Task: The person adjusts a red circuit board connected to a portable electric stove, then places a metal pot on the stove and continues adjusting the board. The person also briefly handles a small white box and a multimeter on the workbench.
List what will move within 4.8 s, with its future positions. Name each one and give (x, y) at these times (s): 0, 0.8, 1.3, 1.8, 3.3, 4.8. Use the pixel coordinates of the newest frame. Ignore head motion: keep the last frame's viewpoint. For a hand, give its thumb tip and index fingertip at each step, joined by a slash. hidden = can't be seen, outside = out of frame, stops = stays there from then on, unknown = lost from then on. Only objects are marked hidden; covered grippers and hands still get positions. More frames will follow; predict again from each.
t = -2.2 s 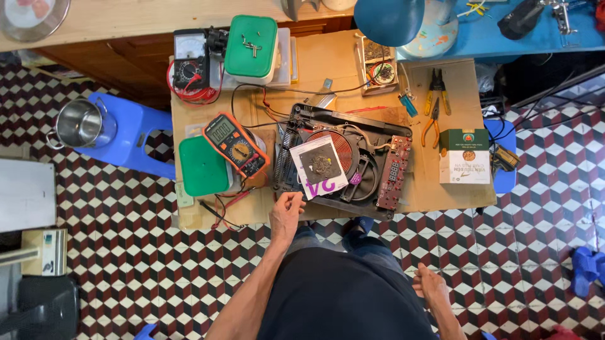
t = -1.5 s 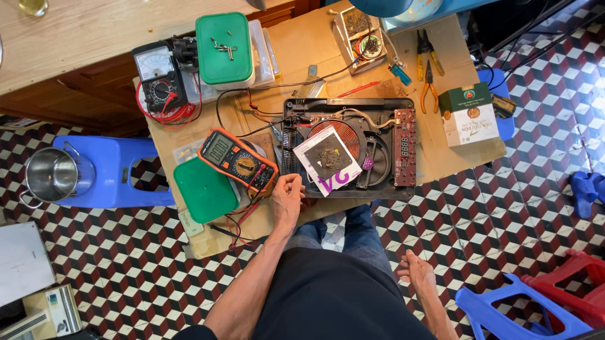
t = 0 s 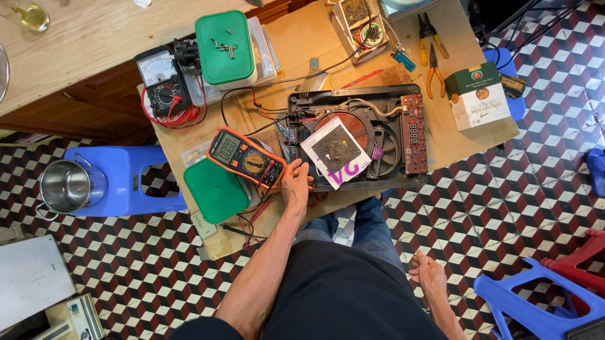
white calendar page with purple 24: (336, 153) (335, 153) (331, 155) (334, 151) (342, 140) (340, 138)
dark square mica sheet: (337, 149) (336, 149) (333, 150) (334, 146) (344, 137) (341, 134)
left hand: (306, 165)/(301, 161) (309, 159)/(307, 157) (303, 154)/(301, 154) (305, 153)/(305, 156) (318, 142)/(312, 133) (312, 123)/(313, 120)
right hand: (420, 252)/(414, 259) (415, 256)/(409, 262) (369, 213)/(365, 214) (347, 183)/(341, 186) (367, 161)/(359, 173) (356, 165)/(346, 172)

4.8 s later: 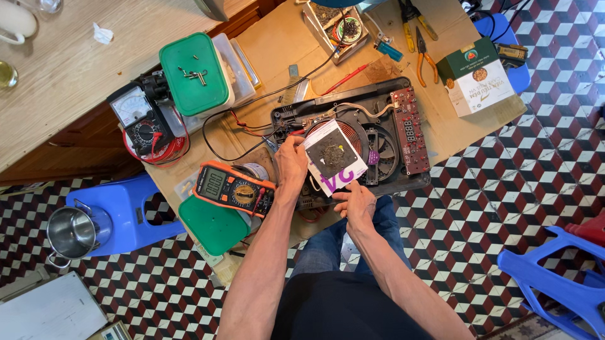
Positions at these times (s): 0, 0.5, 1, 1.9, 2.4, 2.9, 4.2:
white calendar page with purple 24: (332, 158) (334, 161) (332, 163) (545, 101) outside outside outside
dark square mica sheet: (332, 154) (333, 157) (331, 157) (576, 85) outside outside outside
left hand: (301, 145)/(302, 142) (305, 144)/(306, 143) (304, 150)/(303, 151) (504, 93)/(492, 97) outside outside outside
right hand: (354, 181)/(346, 187) (347, 182)/(344, 189) (353, 176)/(355, 177) (592, 103)/(575, 112) outside outside outside

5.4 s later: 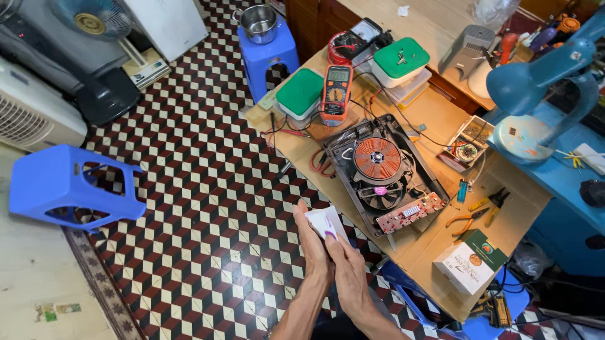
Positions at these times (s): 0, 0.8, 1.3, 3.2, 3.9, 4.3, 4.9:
white calendar page with purple 24: (326, 225) (359, 133) (334, 104) hidden (273, 171) (343, 175) (384, 152)
steel pot with two handles: (258, 23) (258, 23) (258, 23) (252, 17) (262, 61) (283, 108) (331, 107)
left hand: (295, 213)/(302, 202) (346, 118)/(346, 125) (318, 85)/(322, 96) (247, 41)/(251, 45) (239, 73)/(245, 78) (256, 111)/(262, 117) (295, 113)/(297, 120)
right hand: (331, 240)/(320, 235) (375, 123)/(371, 128) (344, 107)/(344, 114) unknown

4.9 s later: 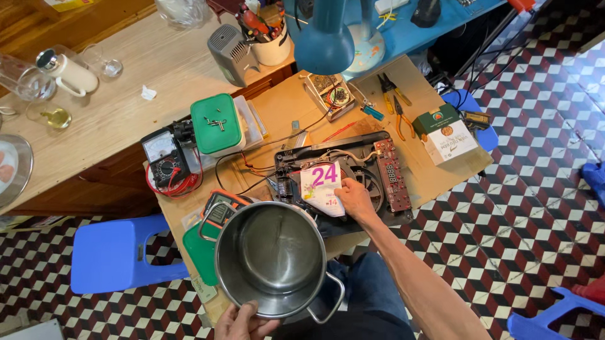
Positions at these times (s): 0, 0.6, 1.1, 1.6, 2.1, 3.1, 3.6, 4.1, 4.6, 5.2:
white calendar page with purple 24: (322, 188) (316, 173) (318, 168) (323, 157) (329, 146) (323, 135) (332, 170) (359, 173) (380, 192) (509, 219)
steel pot with two handles: (270, 259) (274, 219) (303, 189) (320, 156) (316, 158) (300, 157) (281, 159) (301, 161) stops
left hand: (253, 302)/(257, 294) (262, 270)/(263, 266) (289, 242)/(294, 243) (306, 208)/(310, 210) (308, 208)/(312, 210) (288, 214)/(294, 216) (273, 207)/(275, 207) (284, 206)/(289, 206) (279, 200)/(285, 202) (281, 196)/(287, 194)
right hand: (336, 190)/(336, 188) (333, 176)/(334, 181) (334, 177)/(340, 180) (342, 179)/(339, 175) (347, 171)/(345, 174) (345, 133)/(346, 136) (353, 183)/(349, 177) (378, 189)/(377, 184) (399, 210)/(399, 201) (532, 239)/(542, 236)

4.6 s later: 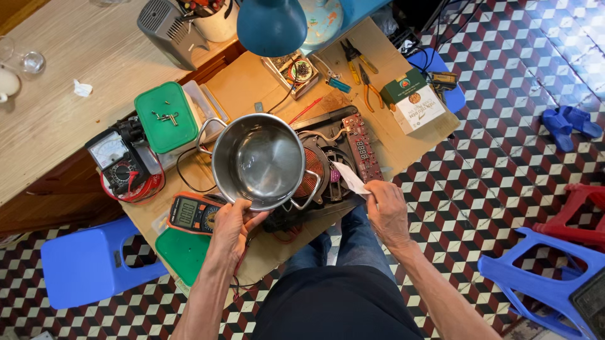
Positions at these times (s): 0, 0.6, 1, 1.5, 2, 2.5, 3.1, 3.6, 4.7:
white calendar page with purple 24: (350, 178) (474, 191) (444, 187) (307, 192) hidden hidden hidden hidden hidden
steel pot with two handles: (258, 161) (257, 154) (270, 152) (262, 155) (286, 167) (288, 170) (294, 170) (298, 171) (287, 184)
left hand: (248, 200)/(254, 200) (250, 193)/(256, 189) (261, 192)/(268, 187) (254, 194)/(262, 194) (275, 200)/(279, 200) (277, 201)/(280, 202) (284, 202)/(287, 204) (292, 202)/(290, 198) (360, 225)/(358, 227)
right hand: (370, 195)/(369, 185) (495, 209)/(505, 205) (443, 206)/(439, 213) (320, 181)/(320, 181) (320, 172)/(319, 170) (327, 172)/(324, 171) (354, 167)/(351, 162) (368, 175)/(364, 170) (374, 124)/(371, 124)

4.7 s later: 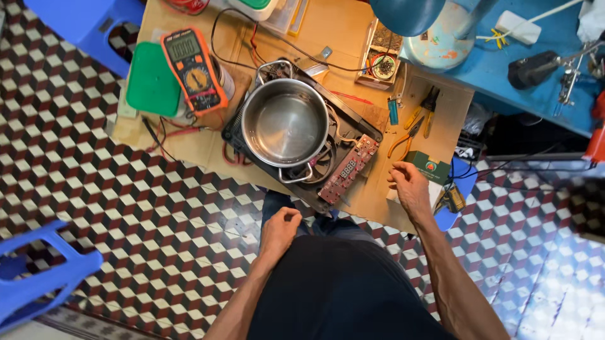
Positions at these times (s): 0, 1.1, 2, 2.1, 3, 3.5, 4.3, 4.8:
red circuit board with display: (348, 169) (356, 183) (361, 182) (363, 181) (358, 182) (365, 175) (365, 174) (362, 178)
left hand: (298, 216)/(295, 216) (343, 217)/(320, 201) (345, 215)/(326, 201) (346, 214)/(328, 199) (346, 212)/(330, 196) stops
right hand: (394, 168)/(391, 167) (385, 152)/(383, 142) (389, 155)/(385, 143) (389, 152)/(385, 140) (384, 143)/(385, 133) (392, 167)/(389, 154) (388, 169)/(377, 142) (390, 170)/(376, 144)

